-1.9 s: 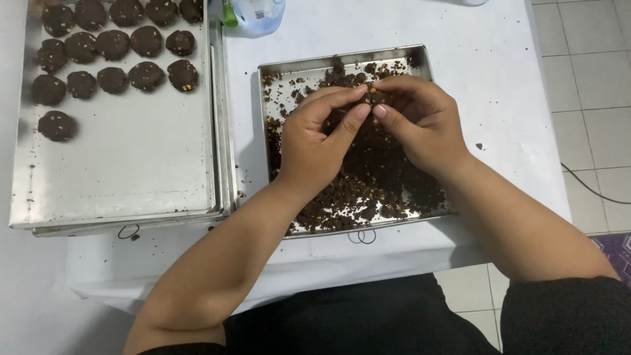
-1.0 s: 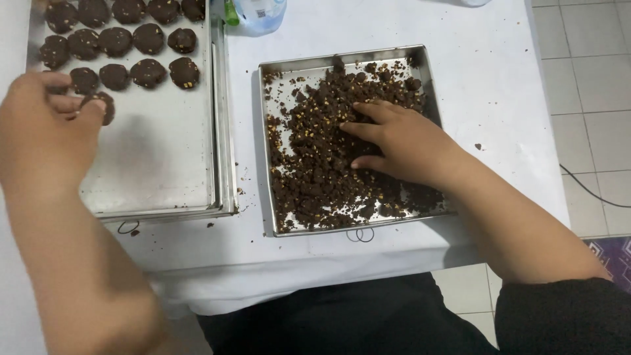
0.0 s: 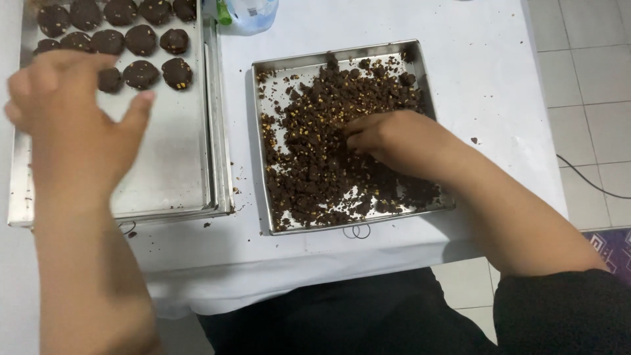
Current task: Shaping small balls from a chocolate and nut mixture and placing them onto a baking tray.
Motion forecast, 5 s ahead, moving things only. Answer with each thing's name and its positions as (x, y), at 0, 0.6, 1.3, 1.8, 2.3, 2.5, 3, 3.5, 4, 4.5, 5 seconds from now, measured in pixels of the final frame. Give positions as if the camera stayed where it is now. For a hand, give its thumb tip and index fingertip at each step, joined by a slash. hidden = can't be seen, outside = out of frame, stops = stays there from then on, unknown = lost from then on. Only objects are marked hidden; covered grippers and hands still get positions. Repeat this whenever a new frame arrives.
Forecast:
chocolate nut dough ball: hidden hidden (365, 120) (379, 119) (367, 111) (377, 113) (394, 123) (377, 118) (378, 121) (380, 111) (387, 126)
left hand: (148, 106)/(115, 77) (347, 106)/(353, 81) (329, 86)/(330, 59) (327, 80)/(326, 56) (328, 80)/(323, 55) (329, 81)/(324, 56) (329, 80)/(325, 57) (324, 79)/(321, 55) (325, 81)/(323, 58) (318, 78)/(319, 58) (317, 78)/(318, 59)
right hand: (358, 149)/(347, 144) (377, 174)/(352, 147) (370, 112)/(361, 108) (376, 97)/(377, 106) (370, 116)/(350, 99) (385, 82)/(363, 98) (376, 86)/(386, 119) (377, 103)/(359, 98) (370, 110)/(352, 100) (385, 85)/(368, 95) (370, 104)/(363, 109)

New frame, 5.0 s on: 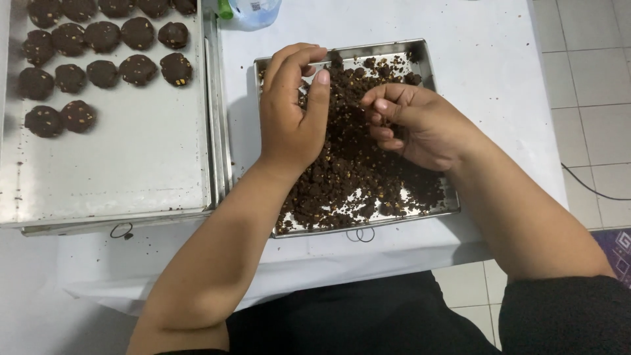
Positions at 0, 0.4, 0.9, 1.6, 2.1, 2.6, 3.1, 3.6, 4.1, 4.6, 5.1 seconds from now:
chocolate nut dough ball: (392, 124) (396, 111) (401, 91) hidden hidden hidden hidden hidden (391, 97) (400, 119) (396, 107)
left hand: (323, 74)/(324, 54) (323, 75)/(324, 56) (321, 76)/(324, 55) (323, 76)/(324, 57) (320, 75)/(320, 55) (319, 77)/(320, 55) (320, 76)/(322, 56) (321, 77)/(323, 57) (315, 71)/(317, 51) (315, 73)/(318, 54) (321, 87)/(325, 67)
right hand: (375, 102)/(368, 107) (413, 65)/(428, 111) (413, 53)/(378, 87) (372, 104)/(383, 120) (315, 228)/(300, 196) (328, 202)/(323, 191) (364, 184)/(354, 178) (348, 189)/(342, 188) (396, 55)/(369, 81) (391, 75)/(400, 120) (408, 53)/(380, 88)

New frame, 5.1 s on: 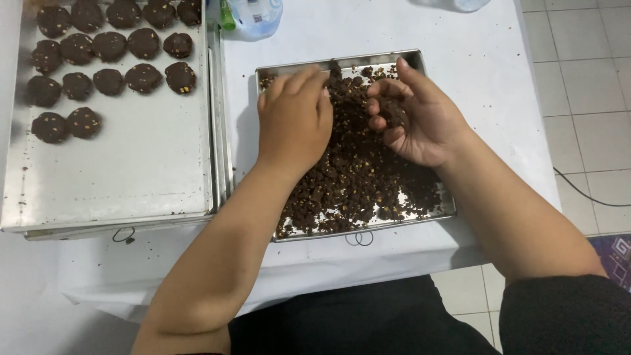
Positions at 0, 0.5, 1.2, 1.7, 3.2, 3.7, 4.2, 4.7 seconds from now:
chocolate nut dough ball: (393, 112) (410, 120) (386, 105) (381, 115) (383, 116) (402, 114) (376, 117) (375, 114)
left hand: (322, 94)/(325, 75) (330, 114)/(323, 100) (359, 119)/(335, 80) (347, 124)/(346, 69) (327, 113)/(332, 89) (336, 111)/(338, 92) (337, 118)/(336, 94) (332, 117)/(335, 92)
right hand: (404, 61)/(378, 94) (400, 65)/(411, 116) (391, 86)/(388, 92) (375, 122)/(359, 107) (379, 103)/(367, 104) (394, 71)/(384, 107) (382, 93)/(353, 94) (383, 111)/(365, 94)

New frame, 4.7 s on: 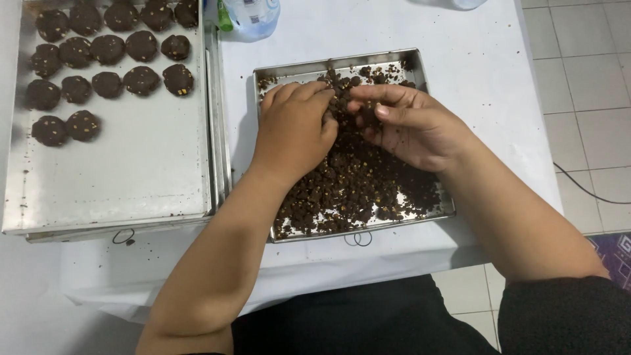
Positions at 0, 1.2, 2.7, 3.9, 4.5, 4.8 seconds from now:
chocolate nut dough ball: (371, 115) hidden (406, 124) hidden hidden hidden
right hand: (378, 112)/(361, 96) (404, 63)/(412, 111) (425, 63)/(397, 90) (413, 64)/(401, 99) (416, 63)/(397, 100) (407, 71)/(401, 113)

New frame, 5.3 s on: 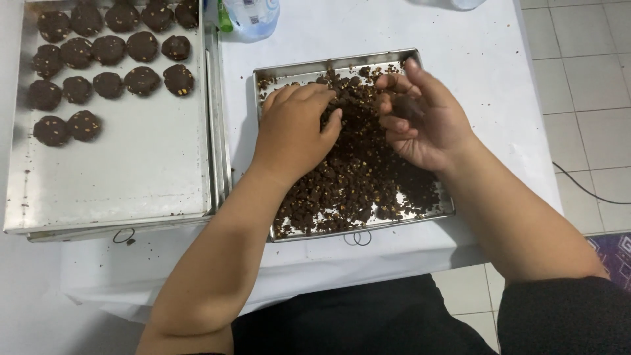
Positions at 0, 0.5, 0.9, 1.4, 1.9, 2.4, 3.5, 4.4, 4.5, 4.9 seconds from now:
chocolate nut dough ball: (406, 107) (381, 103) (387, 102) (400, 98) (414, 93) (410, 110) (353, 165) (346, 161) stops
left hand: (337, 113)/(333, 96) (339, 114)/(335, 97) (339, 113)/(333, 96) (339, 114)/(333, 98) (331, 97)/(320, 60) (331, 98)/(332, 75) (351, 104)/(386, 104) (324, 98)/(382, 89) (330, 100)/(381, 89) (321, 94)/(380, 88)
right hand: (419, 57)/(391, 90) (391, 94)/(382, 84) (387, 89)/(379, 89) (426, 53)/(439, 110) (432, 56)/(399, 89) (420, 56)/(398, 91) (352, 181)/(368, 68) (351, 179)/(383, 59) (352, 169)/(390, 54) (348, 166)/(402, 50)

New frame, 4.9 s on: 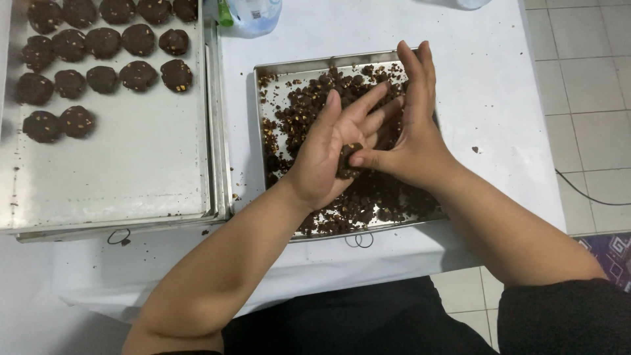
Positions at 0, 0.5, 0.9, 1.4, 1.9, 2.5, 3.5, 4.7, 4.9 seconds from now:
chocolate nut dough ball: (349, 161) (348, 156) (337, 145) (359, 121) (362, 95) (103, 99) (125, 115) (124, 115) (111, 114)
left hand: (328, 93)/(386, 87) (325, 93)/(385, 83) (282, 88)/(340, 71) (337, 101)/(368, 80) (362, 110)/(344, 70) (100, 106)/(89, 75) (57, 136)/(43, 104) (140, 132)/(126, 115) (129, 135)/(109, 101)
right hand: (352, 166)/(410, 50) (344, 174)/(390, 63) (347, 164)/(343, 136) (370, 129)/(364, 115) (378, 123)/(389, 69) (366, 175)/(350, 149) stops

